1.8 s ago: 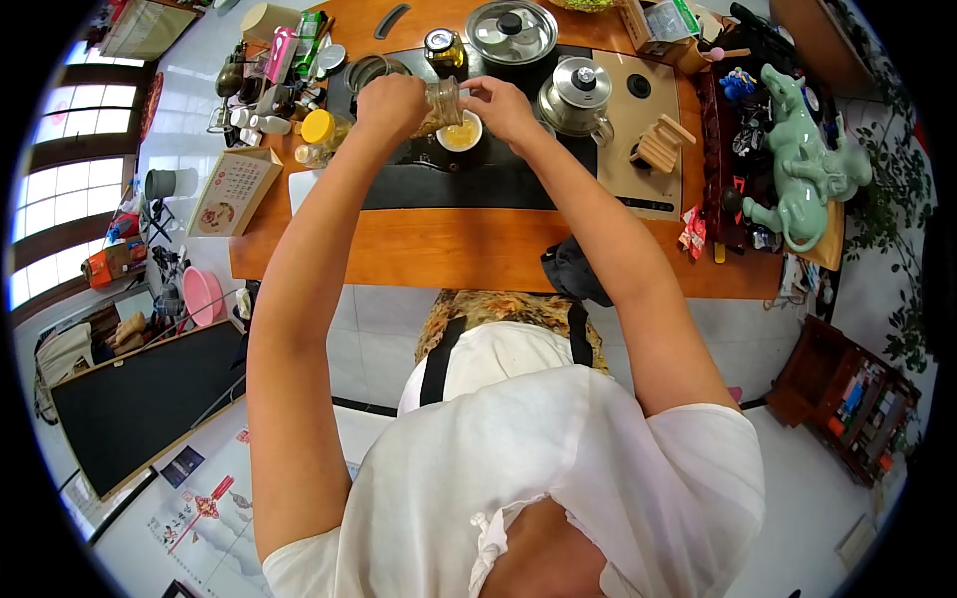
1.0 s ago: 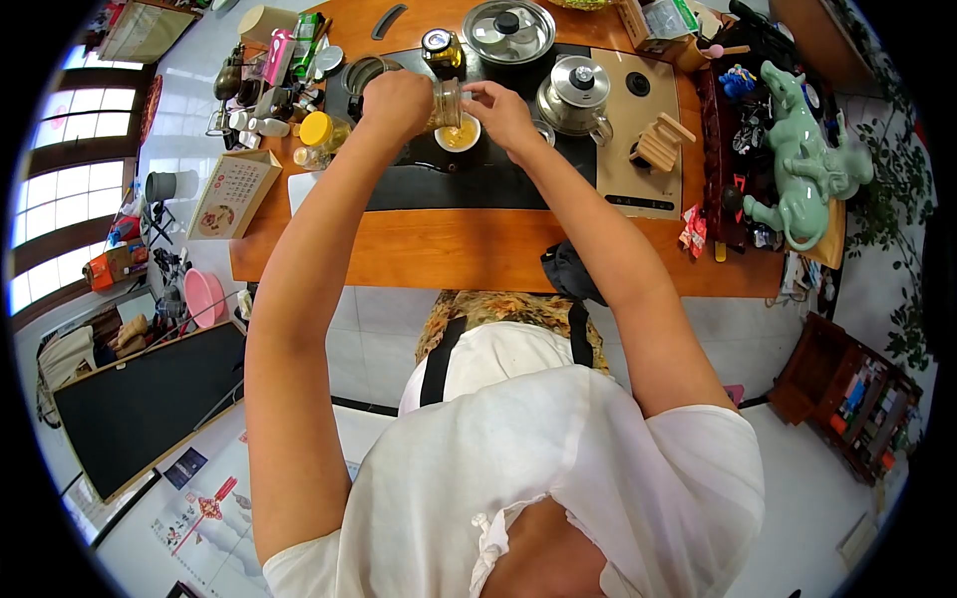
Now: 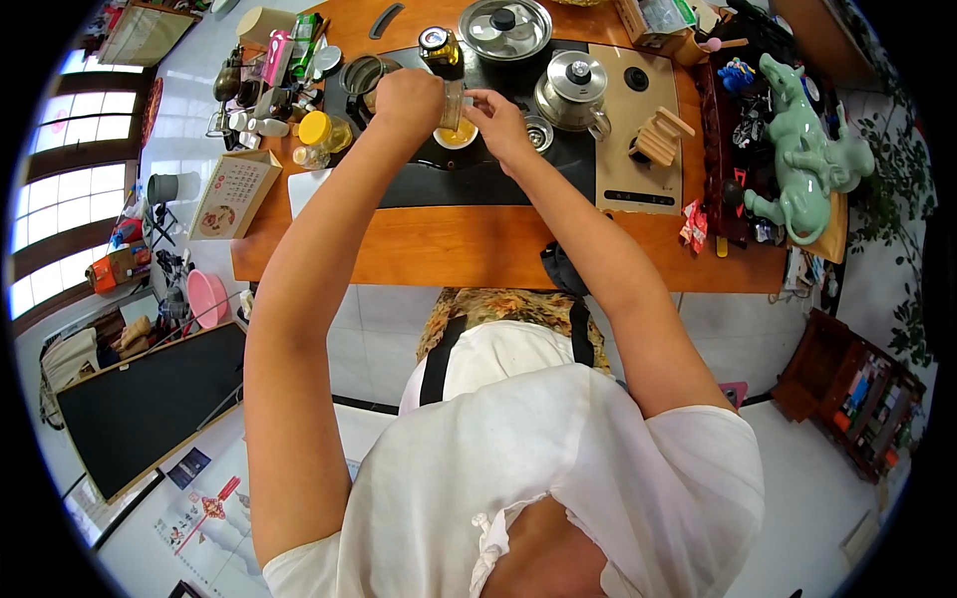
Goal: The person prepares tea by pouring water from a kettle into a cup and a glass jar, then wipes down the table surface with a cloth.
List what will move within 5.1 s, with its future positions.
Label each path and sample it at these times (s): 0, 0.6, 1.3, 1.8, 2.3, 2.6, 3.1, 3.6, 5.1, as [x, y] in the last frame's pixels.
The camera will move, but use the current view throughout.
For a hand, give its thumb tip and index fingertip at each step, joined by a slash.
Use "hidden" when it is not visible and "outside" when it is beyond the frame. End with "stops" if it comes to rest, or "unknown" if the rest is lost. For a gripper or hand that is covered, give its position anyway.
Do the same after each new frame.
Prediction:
glass tea mug with tea leaves: [447, 106] [459, 110] [445, 144] [423, 145] [406, 158] [404, 162] [391, 169] [385, 177] [418, 145]
small glass lid: [461, 105] [469, 109] [447, 125] [482, 123] [476, 175] [483, 183] stops
left hand: [425, 99]/[421, 99] [439, 108]/[434, 104] [433, 153]/[420, 161] [421, 171]/[423, 179] [405, 184]/[408, 192] [402, 188]/[405, 196] [392, 194]/[393, 202] [385, 200]/[388, 208] [415, 168]/[414, 178]
right hand: [460, 111]/[464, 98] [464, 116]/[467, 104] [461, 136]/[450, 117] [493, 126]/[487, 115] [483, 174]/[481, 165] [491, 186]/[487, 177] [470, 129]/[479, 118] [468, 110]/[479, 104] [592, 112]/[599, 120]

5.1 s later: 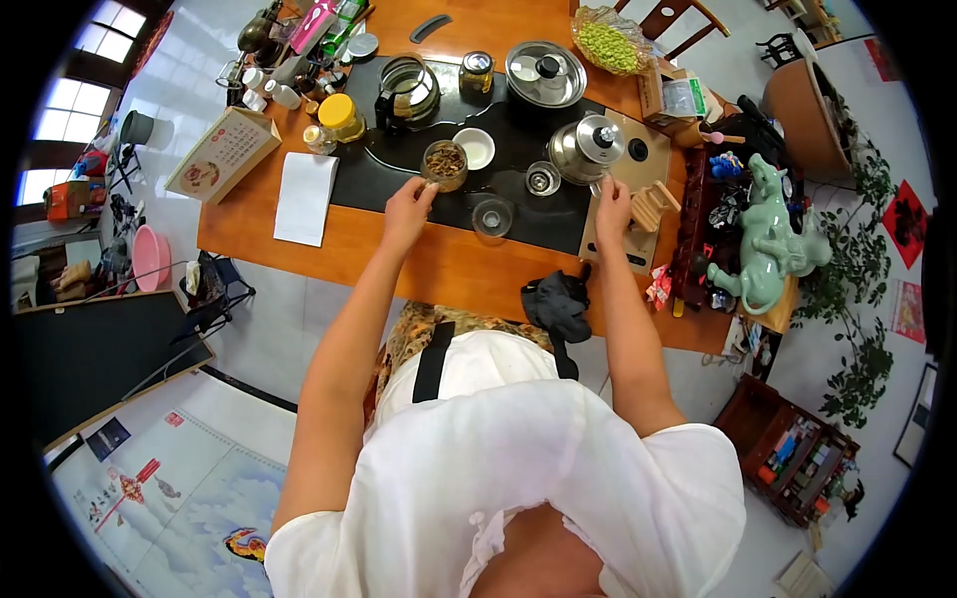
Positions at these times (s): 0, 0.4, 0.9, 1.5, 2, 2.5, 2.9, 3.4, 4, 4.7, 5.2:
glass tea mug with tea leaves: [444, 164] [472, 158] [494, 157] [485, 167] [482, 177] [482, 194] [482, 191] [468, 178] [421, 171] [408, 173] [406, 186]
glass kettle with steel lid: [586, 149] [589, 149] [577, 159] [561, 166] [560, 163] [559, 171] [554, 175] [558, 162] [594, 143] [586, 142] [586, 142]
left hand: [435, 186]/[430, 195] [459, 176]/[449, 182] [480, 174]/[469, 173] [475, 184]/[463, 182] [471, 194]/[460, 194] [471, 208]/[459, 208] [472, 207]/[461, 207] [452, 194]/[445, 195] [405, 190]/[401, 195] [393, 193]/[389, 197] [388, 201]/[383, 205]
right hand: [603, 177]/[605, 184] [620, 157]/[616, 171] [608, 143]/[617, 162] [576, 148]/[595, 158] [572, 145]/[593, 152] [572, 154]/[589, 158] [566, 160]/[585, 166] [599, 146]/[608, 165] [629, 145]/[625, 159] [583, 177]/[592, 177] [498, 221]/[504, 221]

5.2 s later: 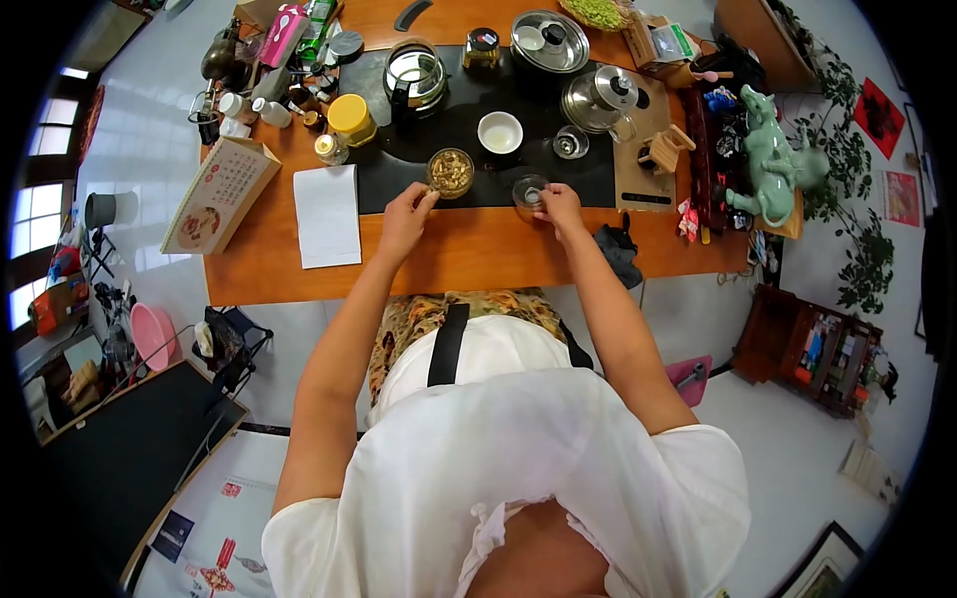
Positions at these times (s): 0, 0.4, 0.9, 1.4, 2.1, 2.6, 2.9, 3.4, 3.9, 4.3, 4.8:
glass tea mug with tea leaves: [450, 173] [455, 174] [464, 163] [468, 166] [475, 164] [481, 137] [480, 131] [487, 127] [493, 128] [497, 128] [501, 128]
small glass lid: [531, 196] [487, 150] [472, 152] [478, 161] [513, 143] [504, 123] [505, 114] [509, 111] [513, 114] [519, 116] [525, 118]
left hand: [436, 194]/[429, 199] [440, 191]/[432, 194] [453, 180]/[447, 183] [458, 187]/[453, 187] [462, 179]/[448, 183] [474, 147]/[456, 151] [478, 136]/[462, 136] [485, 126]/[466, 122] [492, 125]/[475, 119] [496, 123]/[479, 115] [500, 122]/[484, 112]
right hand: [538, 190]/[541, 188] [498, 161]/[508, 146] [479, 178]/[487, 159] [481, 192]/[487, 158] [514, 147]/[518, 131] [500, 138]/[509, 111] [498, 136]/[507, 104] [500, 129]/[511, 100] [505, 130]/[516, 104] [510, 130]/[521, 107] [513, 130]/[525, 108]

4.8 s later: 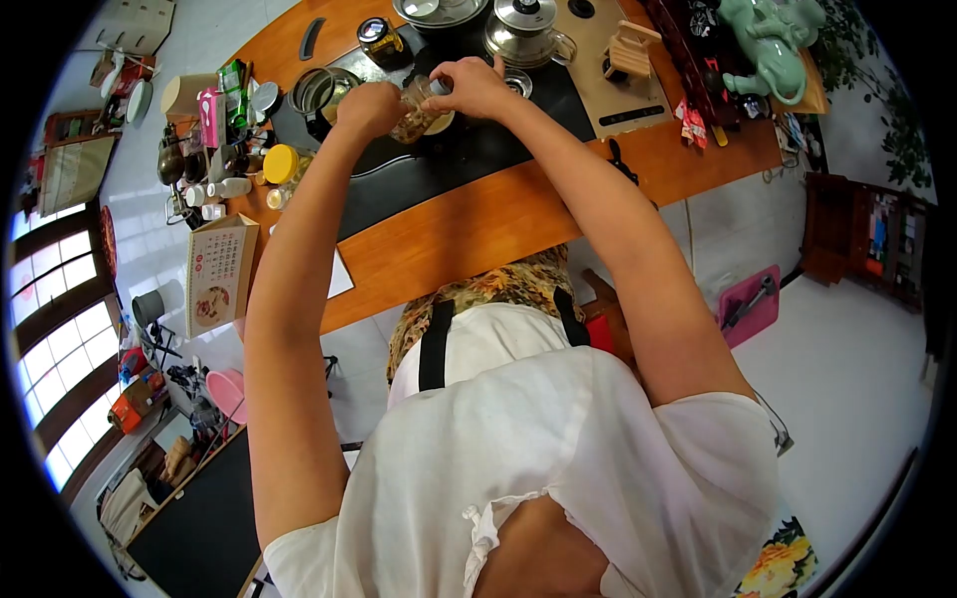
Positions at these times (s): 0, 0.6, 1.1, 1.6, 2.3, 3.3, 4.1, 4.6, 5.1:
glass tea mug with tea leaves: [414, 114] [408, 110] [407, 105] [406, 103] [418, 104] hidden [408, 127] [400, 138] [394, 142]
small glass lid: [432, 91] [429, 90] [431, 85] [435, 82] [444, 86] [454, 95] [406, 101] [395, 127] [385, 139]
left hand: [407, 109]/[391, 106] [402, 104]/[386, 97] [398, 93]/[387, 85] [394, 85]/[392, 80] [409, 87]/[408, 76] [423, 99]/[417, 86] [399, 149]/[397, 158] [395, 162]/[392, 170] [390, 163]/[388, 167]
right hand: [422, 111]/[433, 81] [421, 107]/[435, 79] [423, 103]/[439, 74] [423, 100]/[444, 71] [428, 97]/[446, 76] [432, 103]/[449, 83] [416, 127]/[413, 81] [415, 155]/[392, 111] [414, 162]/[372, 145]

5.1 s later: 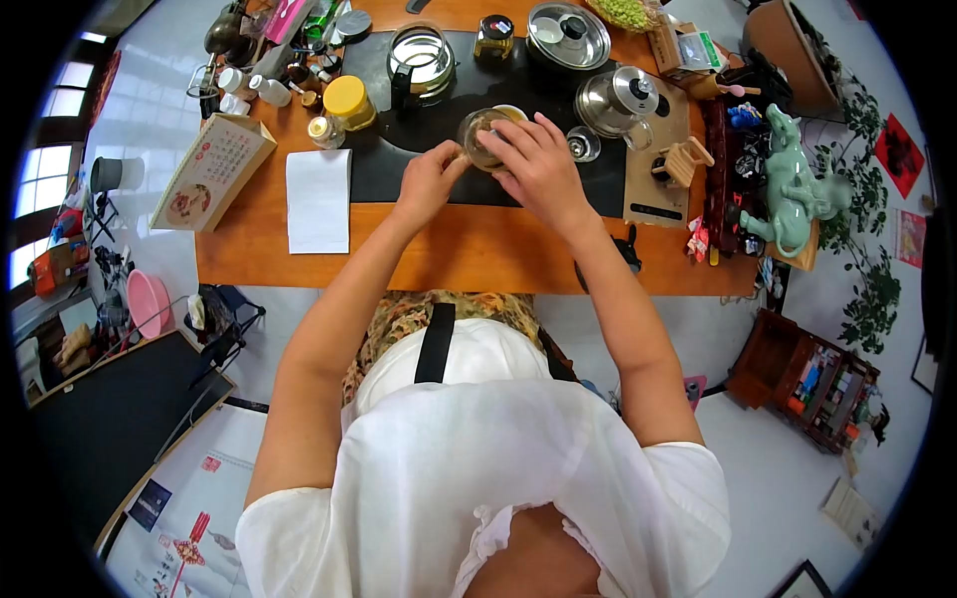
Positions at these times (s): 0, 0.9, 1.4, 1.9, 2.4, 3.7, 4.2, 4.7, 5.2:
glass tea mug with tea leaves: [480, 141] [467, 149] [457, 150] [457, 148] [452, 143] [442, 148] [432, 150] [430, 143] [432, 141]
small glass lid: [492, 138] [548, 198] stops
small white teacup: [510, 115] [510, 115] [510, 115] [503, 127] stops
dark grey cloth: [625, 257] [625, 257] [625, 257] [625, 257] [625, 257] [625, 257] [596, 263] [513, 261] [449, 232]
left hand: [468, 158]/[459, 160] [451, 168]/[439, 175] [443, 168]/[433, 173] [440, 166]/[431, 170] [436, 160]/[426, 165] [429, 167]/[419, 173] [421, 169]/[414, 176] [417, 162]/[412, 171] [418, 161]/[410, 167]
right hand: [503, 171]/[485, 138] [563, 195]/[551, 188] [564, 195]/[585, 172] [510, 153]/[501, 94] [506, 148]/[491, 93] [532, 110]/[535, 110] [600, 248]/[617, 230] [484, 275]/[497, 235] [443, 232]/[443, 216]

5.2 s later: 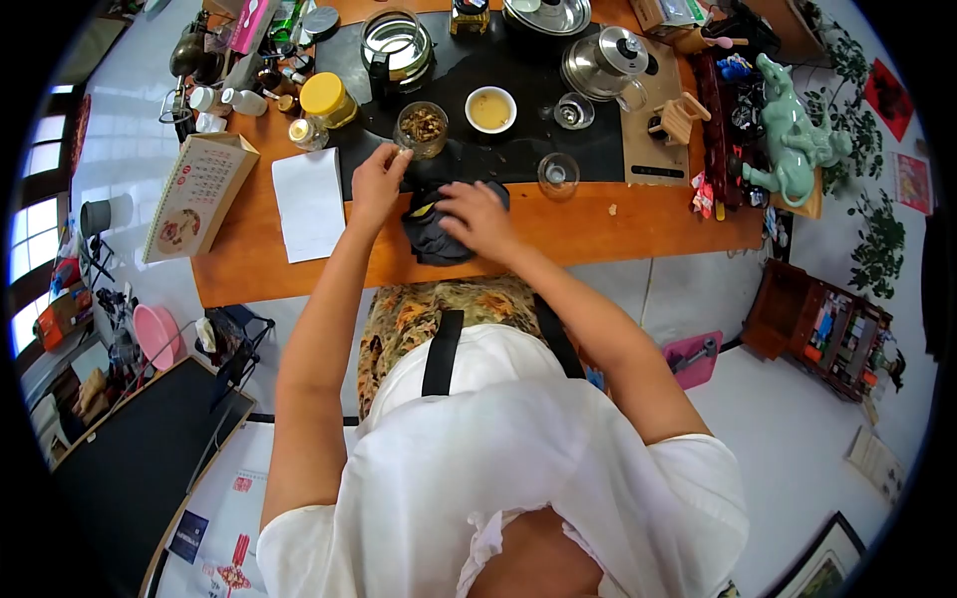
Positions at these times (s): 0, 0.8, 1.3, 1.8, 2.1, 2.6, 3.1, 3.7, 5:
glass tea mug with tea leaves: [420, 130] [432, 129] [430, 124] [440, 120] [423, 126] [425, 128] [433, 134] [453, 142] [476, 115]
small glass lid: [558, 173] [558, 173] [558, 173] [558, 173] [558, 173] [558, 173] [565, 175] [500, 119] [513, 116]
small white teacup: [490, 109] [485, 110] [476, 91] [448, 77] [490, 78] [507, 120] stops
left hand: [408, 153]/[401, 161] [417, 152]/[406, 155] [419, 144]/[407, 149] [428, 139]/[414, 143] [413, 145]/[401, 150] [412, 148]/[400, 153] [421, 153]/[407, 159] [442, 162]/[428, 166] [472, 124]/[452, 118]
right hand: [445, 225]/[443, 208] [487, 135]/[495, 79] [486, 118]/[474, 59] [470, 85]/[443, 55] [488, 100]/[500, 47] [525, 134]/[534, 89] [550, 193]/[568, 153] [482, 135]/[507, 108] [510, 148]/[505, 82]

